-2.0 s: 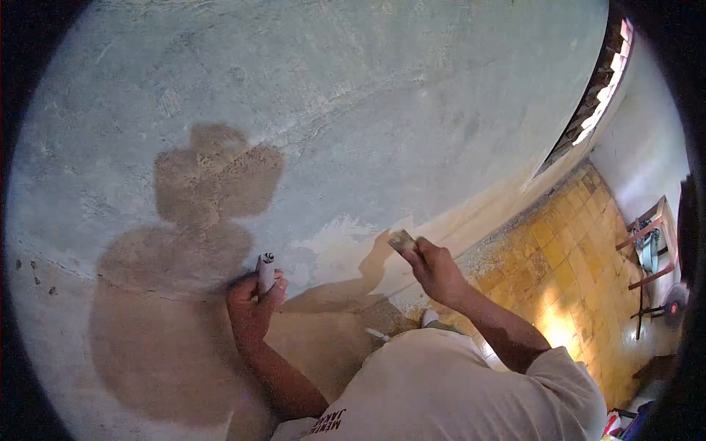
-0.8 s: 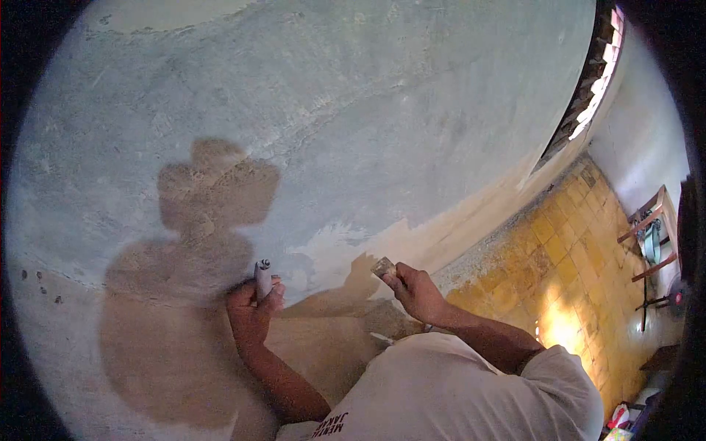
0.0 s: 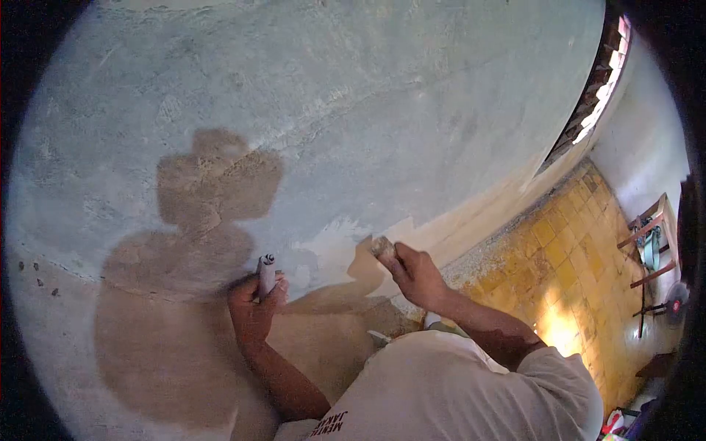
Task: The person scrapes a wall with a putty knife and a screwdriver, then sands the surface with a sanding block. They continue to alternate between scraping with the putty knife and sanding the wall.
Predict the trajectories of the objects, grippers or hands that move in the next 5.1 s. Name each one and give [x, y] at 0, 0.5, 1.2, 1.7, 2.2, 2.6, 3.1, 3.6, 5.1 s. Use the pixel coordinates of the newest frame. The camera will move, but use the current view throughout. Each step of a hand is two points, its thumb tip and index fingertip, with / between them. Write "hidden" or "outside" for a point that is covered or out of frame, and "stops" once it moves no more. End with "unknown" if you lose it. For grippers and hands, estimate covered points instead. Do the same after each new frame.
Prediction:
putty knife with dark handle: [388, 254] [397, 258] [378, 248] [380, 243] [354, 251] [362, 244] [382, 234] [382, 247] [484, 289]
rolled gray sandpaper: [267, 276] [268, 275] [267, 276] [267, 276] [268, 275] [268, 276] [267, 274] [267, 274] [375, 281]
left hand: [282, 285]/[278, 280] [284, 283]/[280, 278] [285, 285]/[280, 279] [282, 283]/[277, 278] [282, 283]/[278, 278] [283, 284]/[279, 278] [282, 283]/[278, 276] [283, 285]/[279, 280] [391, 294]/[380, 281]
right hand: [386, 258]/[400, 265] [391, 259]/[403, 265] [375, 247]/[389, 254] [380, 250]/[387, 254] [359, 258]/[369, 261] [364, 249]/[374, 250] [383, 244]/[397, 251] [378, 252]/[393, 256] [484, 302]/[481, 279]

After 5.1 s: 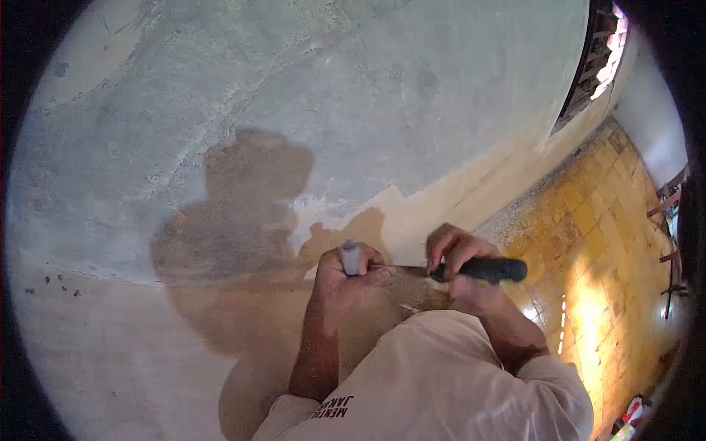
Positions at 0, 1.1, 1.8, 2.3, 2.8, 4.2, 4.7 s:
putty knife with dark handle: [452, 270] [378, 236] [384, 229] [392, 228] [386, 227] [435, 250] [424, 254]
rolled gray sandpaper: [351, 258] [241, 265] [239, 266] [240, 265] [241, 265] [241, 252] [233, 258]
left hand: [368, 270]/[356, 258] [264, 258]/[243, 265] [262, 258]/[241, 267] [263, 260]/[242, 268] [264, 259]/[243, 268] [261, 247]/[253, 254] [253, 247]/[248, 256]
right hand: [451, 285]/[449, 258] [363, 276]/[369, 256] [391, 282]/[388, 249] [390, 278]/[392, 246] [369, 270]/[377, 245] [454, 270]/[456, 232] [426, 258]/[421, 266]

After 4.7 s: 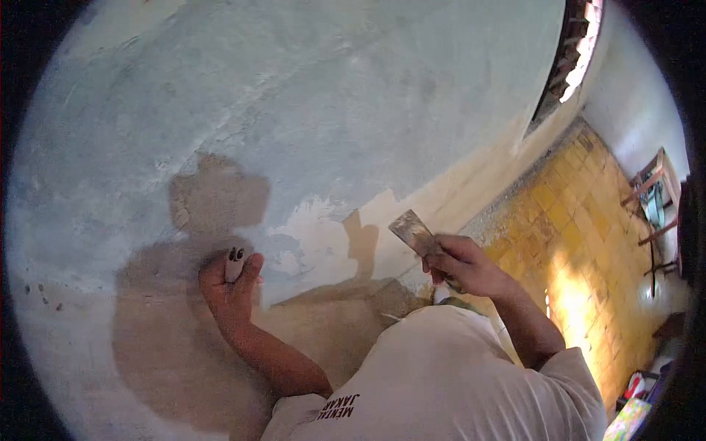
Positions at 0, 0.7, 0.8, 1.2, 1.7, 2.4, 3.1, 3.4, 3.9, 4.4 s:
putty knife with dark handle: [428, 248] [378, 218] [391, 223] [393, 223] [387, 219] [384, 225] [359, 217] [366, 213] [358, 210] [359, 217]
rolled gray sandpaper: [234, 265] [234, 266] [235, 267] [236, 270] [240, 266] [242, 268] [244, 270] stops
left hand: [256, 253]/[249, 262] [258, 255]/[249, 266] [256, 255]/[248, 266] [259, 257]/[249, 267] [261, 258]/[251, 268] [263, 261]/[249, 271] [265, 260]/[249, 271] [265, 262]/[248, 273] [268, 263]/[250, 274] [267, 261]/[243, 276]
right hand: [431, 252]/[425, 261] [382, 223]/[395, 224] [387, 229]/[401, 230] [388, 228]/[403, 230] [379, 227]/[395, 227] [385, 229]/[398, 234] [358, 220]/[378, 222] [365, 223]/[385, 224] [357, 217]/[376, 215] [359, 225]/[380, 225]

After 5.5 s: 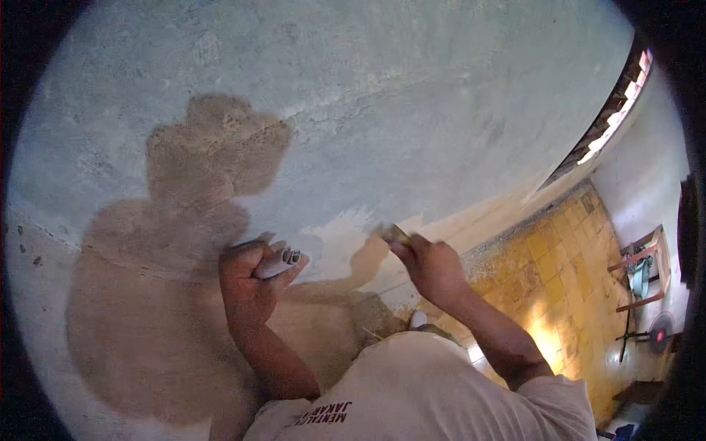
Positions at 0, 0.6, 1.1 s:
putty knife with dark handle: [399, 239] [384, 231] [387, 243]
right hand: [393, 251]/[409, 253] [377, 243]/[399, 245] [382, 254]/[402, 260]

